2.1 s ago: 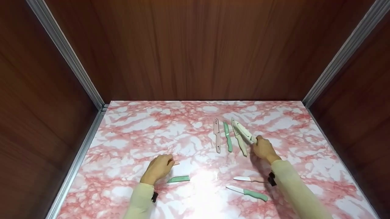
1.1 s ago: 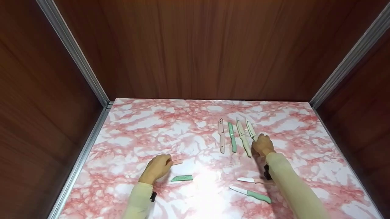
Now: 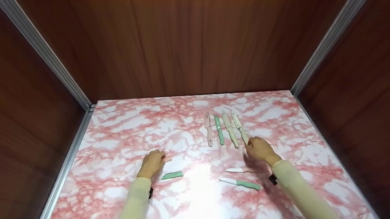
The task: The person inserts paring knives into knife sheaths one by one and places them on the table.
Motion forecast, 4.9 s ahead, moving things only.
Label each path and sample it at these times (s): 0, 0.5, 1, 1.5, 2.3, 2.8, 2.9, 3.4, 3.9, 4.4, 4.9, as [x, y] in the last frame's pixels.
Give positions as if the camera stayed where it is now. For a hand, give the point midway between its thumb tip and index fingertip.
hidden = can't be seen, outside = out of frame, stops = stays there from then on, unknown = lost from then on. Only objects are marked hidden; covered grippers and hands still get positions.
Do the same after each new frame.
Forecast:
peach-handled paring knife: [243, 170] [243, 170] [243, 170] [243, 165] [231, 153] [223, 152] [223, 152] [219, 154] [219, 157] stops
peach knife sheath: [165, 160] [163, 162] [169, 159] [175, 155] [187, 154] [190, 154] [190, 154] [192, 156] [194, 159] stops
left hand: [168, 158] [168, 160] [173, 154] [182, 154] [192, 153] [195, 154] [195, 154] [197, 156] [200, 159] stops
right hand: [250, 144] [247, 159] [247, 166] [246, 164] [234, 152] [225, 151] [224, 151] [221, 153] [222, 156] stops

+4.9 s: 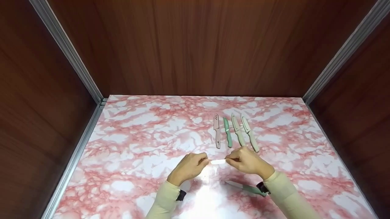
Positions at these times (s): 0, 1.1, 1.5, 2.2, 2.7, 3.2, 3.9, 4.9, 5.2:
peach knife sheath: [205, 161] [206, 160] [207, 160] [207, 160] [209, 161] [210, 161] [211, 160] stops

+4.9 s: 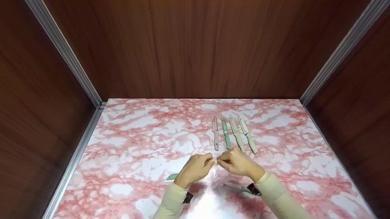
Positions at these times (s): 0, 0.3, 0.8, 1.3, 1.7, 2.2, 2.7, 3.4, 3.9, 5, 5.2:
peach-handled paring knife: [217, 161] [217, 160] [217, 160] [230, 153] [241, 149] [257, 141] [263, 136] [259, 135] stops
peach knife sheath: [211, 161] [211, 160] [210, 160] [219, 152] [231, 145] [249, 135] [257, 130] stops
green knife sheath: [173, 177] [173, 177] [173, 177] [173, 177] [173, 177] [173, 177] [173, 177] [179, 169] [179, 171] [183, 169] [183, 167]
left hand: [215, 161] [215, 161] [213, 161] [196, 159] [182, 165] [179, 170] [180, 170] [181, 176] [180, 176] [181, 173] [181, 170]
right hand: [225, 161] [225, 161] [221, 161] [233, 152] [245, 149] [259, 140] [265, 135] [262, 135] [263, 136] [246, 155] [246, 167]

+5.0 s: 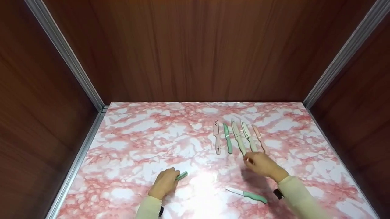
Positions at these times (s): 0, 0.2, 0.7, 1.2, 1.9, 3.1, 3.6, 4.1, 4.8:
green-handled paring knife: [245, 194] [245, 194] [246, 195] [245, 195] [239, 180] [227, 166] stops
green knife sheath: [180, 177] [180, 175] [181, 169] [180, 167] [184, 167] [198, 167] stops
left hand: [181, 177] [182, 174] [182, 169] [182, 168] [185, 167] [199, 167] stops
right hand: [247, 159] [248, 171] [249, 192] [252, 194] [243, 180] [231, 164] stops

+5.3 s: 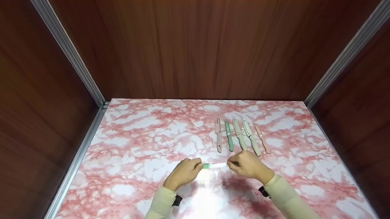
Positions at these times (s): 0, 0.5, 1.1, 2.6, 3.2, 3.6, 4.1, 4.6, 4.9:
green knife sheath: [203, 166] [203, 166] [203, 167] [206, 167] [206, 166] [206, 166] [208, 167] [213, 168] [214, 168]
left hand: [203, 166] [204, 165] [204, 166] [207, 166] [207, 166] [207, 166] [209, 166] [214, 167] [215, 167]

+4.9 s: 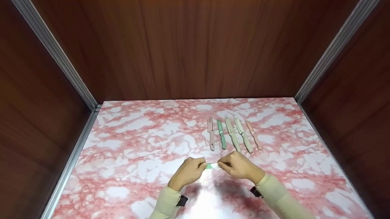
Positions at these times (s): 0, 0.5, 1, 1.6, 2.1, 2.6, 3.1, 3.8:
green-handled paring knife: [219, 165] [217, 165] [217, 164] [217, 164] [216, 164] [215, 162] [233, 147] [265, 135]
green knife sheath: [206, 166] [205, 166] [206, 166] [208, 164] [207, 164] [206, 163] [222, 144] [255, 128]
left hand: [207, 165] [205, 165] [207, 164] [208, 163] [208, 163] [207, 162] [193, 161] [176, 159]
right hand: [226, 163] [224, 164] [224, 162] [223, 162] [223, 162] [221, 161] [235, 147] [266, 133]

